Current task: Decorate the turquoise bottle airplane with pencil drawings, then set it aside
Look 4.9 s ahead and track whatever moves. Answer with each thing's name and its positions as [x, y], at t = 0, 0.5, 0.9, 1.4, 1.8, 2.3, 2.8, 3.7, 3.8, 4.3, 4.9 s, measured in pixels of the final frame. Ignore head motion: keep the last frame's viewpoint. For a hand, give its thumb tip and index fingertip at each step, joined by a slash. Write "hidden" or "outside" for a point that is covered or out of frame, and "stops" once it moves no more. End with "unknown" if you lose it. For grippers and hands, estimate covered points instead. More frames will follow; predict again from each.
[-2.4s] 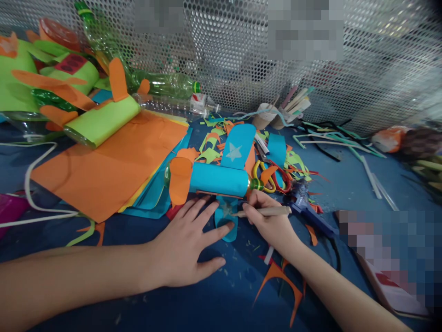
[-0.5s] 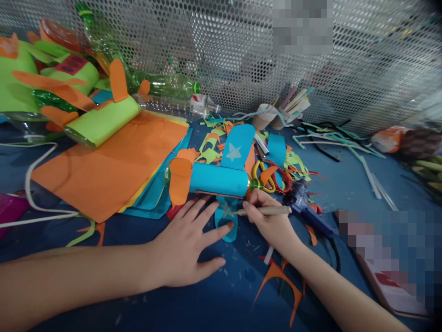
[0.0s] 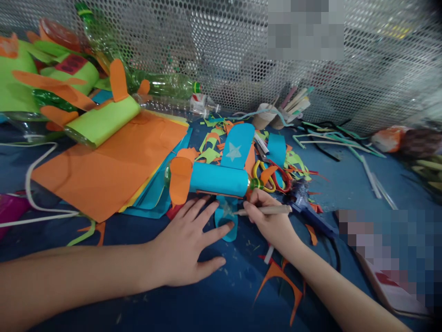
turquoise bottle airplane: [218, 180] [218, 180] [218, 180] [218, 180] [218, 180] [218, 180] [218, 180] [218, 180] [218, 180] [218, 180] [229, 160]
gray drawing pen: [262, 210] [262, 211] [262, 211] [263, 211] [263, 212] [263, 211] [286, 202] [280, 208] [282, 208] [307, 209] [324, 223]
left hand: [222, 260]/[234, 225] [222, 260]/[234, 225] [222, 260]/[234, 225] [221, 262]/[234, 225] [223, 263]/[234, 225] [221, 262]/[234, 225] [221, 265]/[236, 220] [147, 99]/[170, 137] [161, 108]/[169, 134] [162, 193]/[181, 154] [194, 174]/[203, 150]
right hand: [243, 201]/[255, 211] [243, 201]/[254, 211] [243, 202]/[254, 212] [242, 202]/[253, 211] [242, 202]/[253, 211] [244, 201]/[254, 211] [284, 180]/[275, 198] [273, 188]/[264, 203] [274, 188]/[265, 202] [307, 189]/[293, 189] [320, 192]/[304, 191]

